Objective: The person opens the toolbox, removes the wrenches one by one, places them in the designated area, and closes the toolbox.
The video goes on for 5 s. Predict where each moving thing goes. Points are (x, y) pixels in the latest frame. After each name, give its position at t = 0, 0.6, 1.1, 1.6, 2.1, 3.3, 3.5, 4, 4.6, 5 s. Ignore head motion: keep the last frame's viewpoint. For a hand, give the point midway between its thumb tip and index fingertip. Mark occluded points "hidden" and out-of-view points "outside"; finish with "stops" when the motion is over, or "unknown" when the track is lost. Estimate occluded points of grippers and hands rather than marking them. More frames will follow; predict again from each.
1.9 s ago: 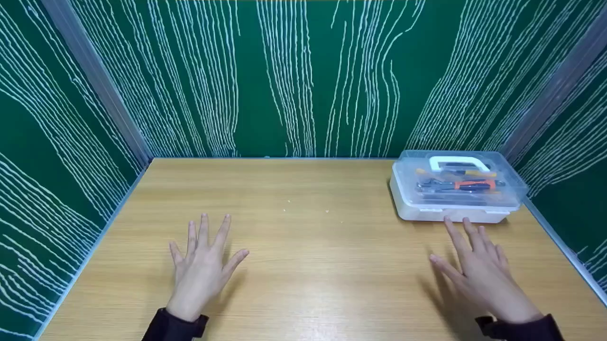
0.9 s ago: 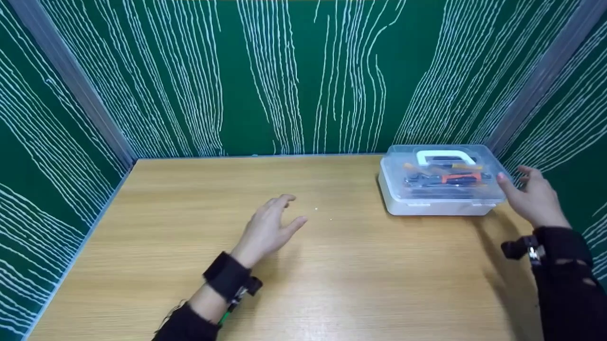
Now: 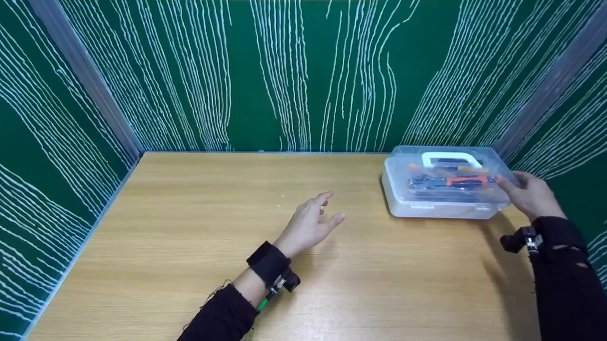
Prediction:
translucent plastic toolbox with white base and handle: (448, 183) (413, 189) (394, 196) (372, 203) (360, 210) (356, 212) (356, 213) (353, 219) (349, 230) (346, 236)
left hand: (350, 201) (349, 200) (343, 200) (334, 198) (321, 196) (314, 198) (314, 198) (310, 197) (307, 195) (306, 187)
right hand: (519, 171) (482, 173) (459, 180) (437, 193) (422, 205) (413, 176) (414, 177) (417, 188) (419, 221) (413, 242)

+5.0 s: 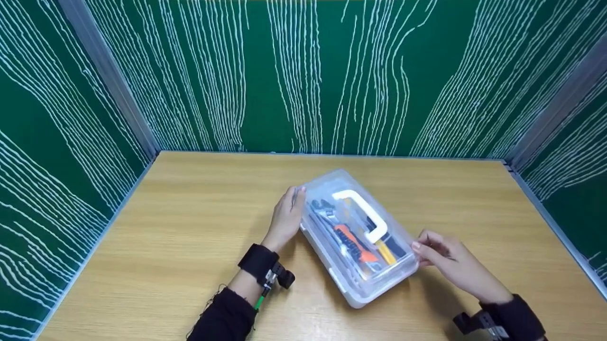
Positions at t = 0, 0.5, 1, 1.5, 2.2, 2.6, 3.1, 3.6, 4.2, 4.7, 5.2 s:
translucent plastic toolbox with white base and handle: (357, 238) (355, 240) (355, 240) (355, 239) (351, 239) (346, 238) (344, 241) stops
left hand: (318, 188) (322, 181) (319, 187) (324, 210) (326, 209) (325, 204) (323, 208) (322, 208) (348, 231) (383, 273) (383, 278)
right hand: (424, 246) (420, 262) (414, 233) (395, 210) (391, 214) (388, 220) (385, 224) (386, 225) (389, 225) (385, 231) (386, 232)

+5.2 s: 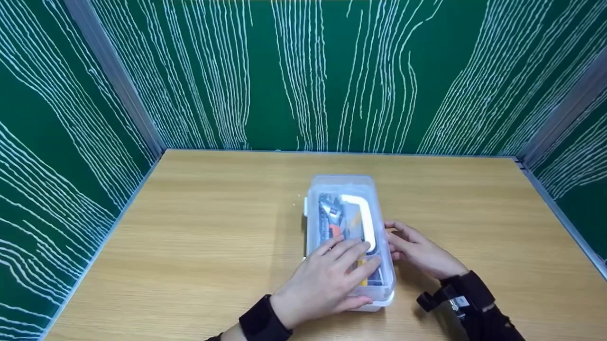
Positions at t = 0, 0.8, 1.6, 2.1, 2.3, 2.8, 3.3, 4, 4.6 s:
right hand: (392, 231) (391, 232) (393, 231) (394, 231) (396, 229) (402, 228) (405, 231) (400, 240) (392, 244)

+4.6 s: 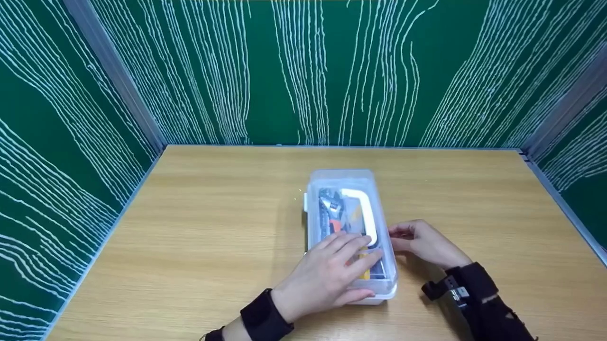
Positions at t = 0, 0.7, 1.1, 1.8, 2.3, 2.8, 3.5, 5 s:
left hand: (392, 270) (331, 205) (330, 206) (331, 205) (332, 201) (402, 253) (402, 252) (386, 258)
right hand: (395, 237) (397, 221) (397, 224) (394, 223) (395, 218) (396, 210) (395, 209) (389, 222)

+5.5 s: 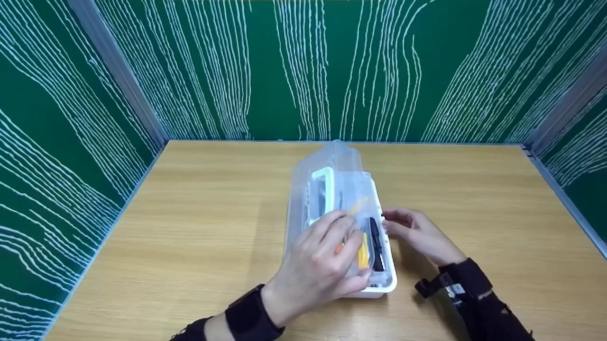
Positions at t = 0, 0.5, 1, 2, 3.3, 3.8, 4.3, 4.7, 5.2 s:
translucent plastic toolbox with white base and handle: (341, 225) (340, 225) (339, 224) (332, 224) (331, 218) (323, 217) (317, 219) (317, 219) (322, 220)
left hand: (376, 249) (360, 245) (336, 239) (307, 235) (293, 223) (265, 229) (257, 238) (257, 243) (264, 251)
right hand: (390, 217) (391, 217) (391, 217) (392, 215) (399, 208) stops

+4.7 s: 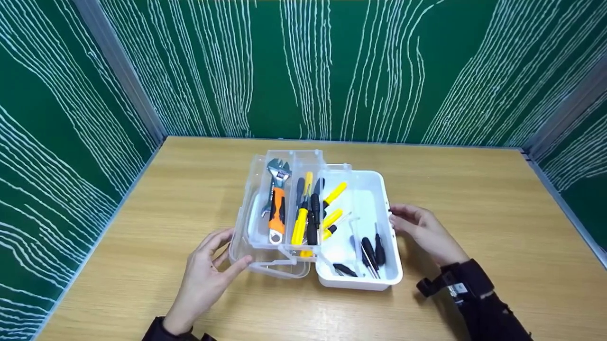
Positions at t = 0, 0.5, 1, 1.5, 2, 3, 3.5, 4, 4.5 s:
left hand: (258, 242) (264, 250) (265, 255) (254, 243) (246, 215) (277, 186) (286, 184) stops
right hand: (400, 210) (403, 207) (403, 207) (405, 205) (411, 196) (405, 200) (403, 204) (402, 206) unknown

